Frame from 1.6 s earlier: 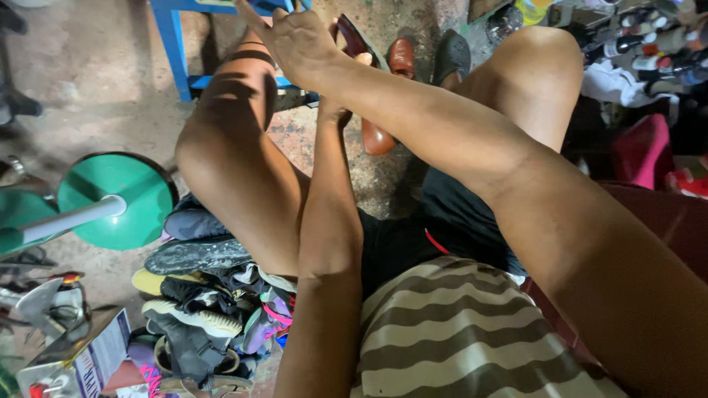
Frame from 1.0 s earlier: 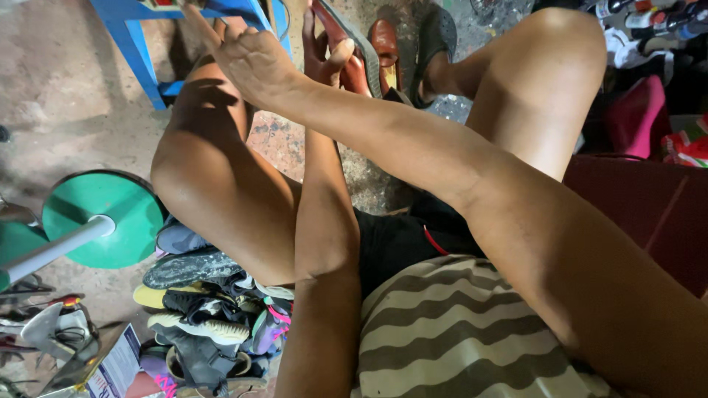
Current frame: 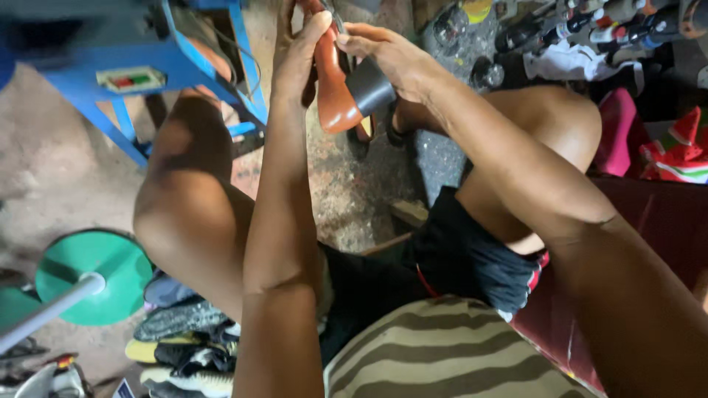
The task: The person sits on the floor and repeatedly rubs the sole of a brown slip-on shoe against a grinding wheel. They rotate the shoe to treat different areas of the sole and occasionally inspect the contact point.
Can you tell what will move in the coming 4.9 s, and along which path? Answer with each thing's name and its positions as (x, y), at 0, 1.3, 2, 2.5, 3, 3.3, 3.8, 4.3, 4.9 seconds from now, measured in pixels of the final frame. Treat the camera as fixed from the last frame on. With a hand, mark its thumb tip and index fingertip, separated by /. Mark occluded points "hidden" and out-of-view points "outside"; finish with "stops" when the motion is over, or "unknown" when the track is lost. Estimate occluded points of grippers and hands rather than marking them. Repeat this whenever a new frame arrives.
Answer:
brown block-heeled slip-on shoe: (337, 66) (325, 19) (332, 19) (327, 16) (330, 18) (332, 21) (360, 32) (412, 62) (403, 25)
left hand: (325, 20)/outside outside outside outside outside outside (338, 8)/outside (376, 39)/outside outside/(349, 15)
right hand: (341, 40)/(339, 27) (344, 20)/outside (354, 14)/outside (351, 16)/outside outside outside (359, 37)/outside (419, 85)/(435, 29) (407, 25)/(429, 6)

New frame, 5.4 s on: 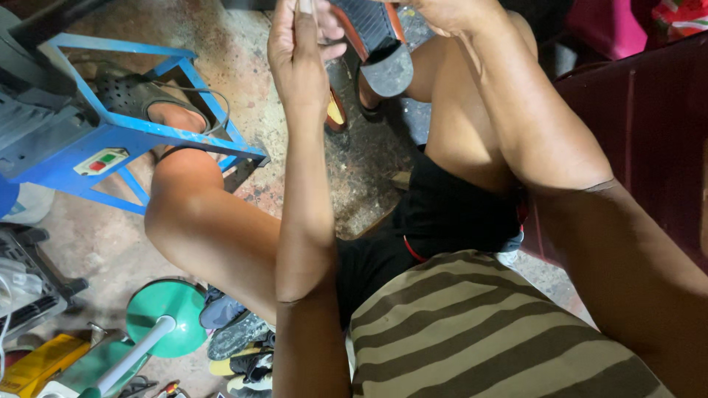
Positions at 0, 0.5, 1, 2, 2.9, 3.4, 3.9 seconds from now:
brown block-heeled slip-on shoe: (371, 22) (377, 29) (370, 37) (361, 81) (365, 96) stops
left hand: (305, 6)/(322, 2) (337, 9)/(341, 12) (332, 8)/(334, 20) (334, 37)/(304, 21) (348, 48)/(336, 47) (341, 51)/(339, 54) (344, 62)/(341, 65)
right hand: outside/(391, 10) (393, 8)/(399, 19) (389, 12)/(393, 22) (375, 33)/(376, 38) unknown

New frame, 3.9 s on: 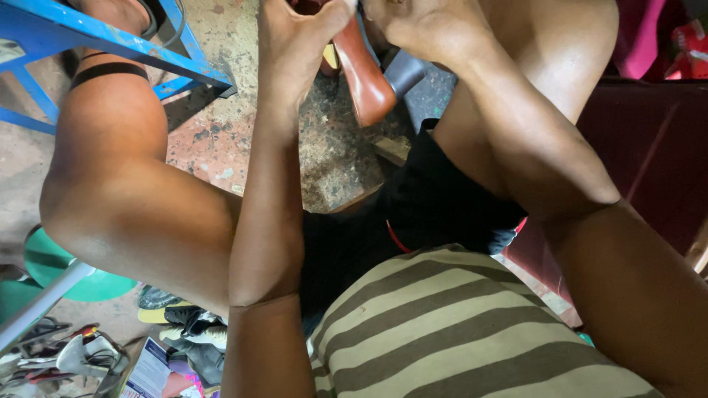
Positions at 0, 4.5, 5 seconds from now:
brown block-heeled slip-on shoe: (360, 55) outside outside
right hand: outside/(376, 8) outside outside

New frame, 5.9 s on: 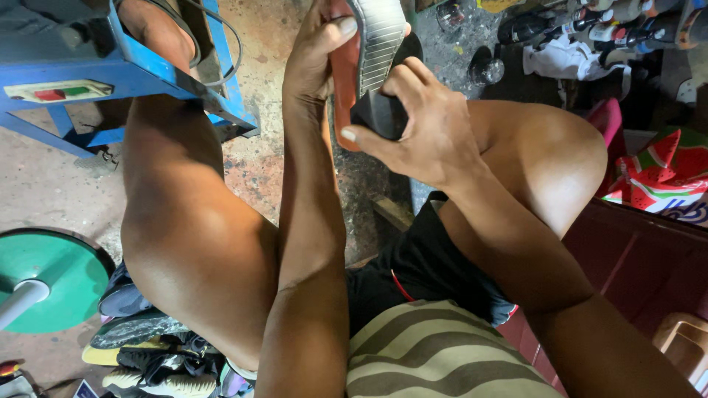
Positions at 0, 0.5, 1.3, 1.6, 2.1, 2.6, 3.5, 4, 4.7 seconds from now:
brown block-heeled slip-on shoe: (363, 61) (360, 62) (344, 47) (350, 47) (361, 52) (363, 58) (395, 63) (451, 79) (464, 74)
left hand: (348, 28)/outside (348, 12)/outside (354, 1)/outside outside outside outside (381, 40)/outside (448, 56)/outside (456, 35)/(438, 60)
right hand: (348, 129)/(388, 103) (365, 110)/(395, 106) (380, 43)/(381, 61) (390, 42)/(385, 53) (401, 57)/(389, 61) (404, 70)/(408, 85) (427, 92)/(435, 79) (503, 36)/(484, 22) (491, 25)/(490, 19)

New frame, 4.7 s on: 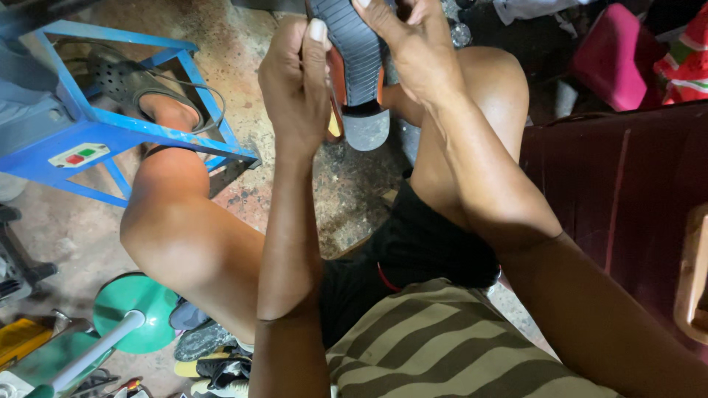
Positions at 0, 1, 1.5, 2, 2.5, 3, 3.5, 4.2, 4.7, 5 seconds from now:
brown block-heeled slip-on shoe: (357, 55) (372, 78) (373, 74) (364, 88) (341, 115) (341, 126) (328, 126) (286, 75) (261, 42) (259, 36)
left hand: (318, 28)/(323, 54) (343, 41)/(330, 48) (336, 50)/(322, 45) (336, 65)/(259, 1) (319, 83)/(259, 46) (317, 82)/(277, 49) (297, 103)/(281, 56) (258, 31)/(277, 23) outside outside
right hand: (366, 5)/(366, 0) (389, 12)/(372, 15) (390, 17)/(389, 21) (364, 26)/(349, 37) (331, 65)/(328, 62) (321, 75)/(329, 64) (332, 113)/(325, 62) (297, 25)/(305, 30) outside outside

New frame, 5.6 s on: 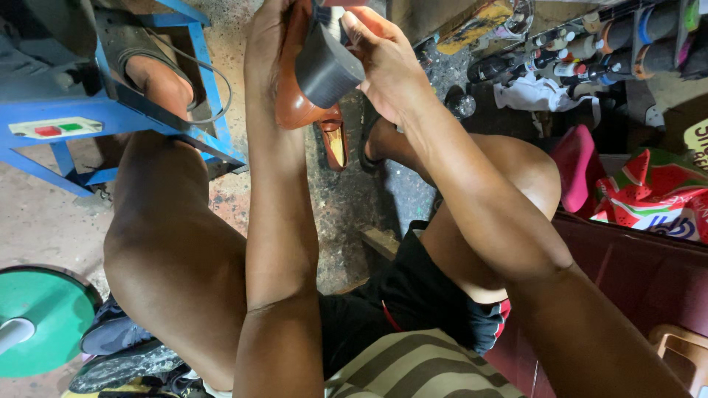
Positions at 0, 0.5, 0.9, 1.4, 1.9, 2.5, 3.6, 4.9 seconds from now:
brown block-heeled slip-on shoe: (313, 50) (312, 55) (314, 57) (319, 62) (322, 67) (329, 68) (379, 94) (422, 105)
left hand: outside outside outside/(308, 2) outside (297, 4)/outside outside (359, 87)/(358, 46) (384, 111)/(383, 108)
right hand: (349, 16)/(330, 5) (351, 20)/(334, 2) (352, 22)/outside (352, 26)/(335, 3) (349, 34)/(332, 9) (353, 36)/(332, 3) (401, 99)/(391, 82) (445, 110)/(461, 102)

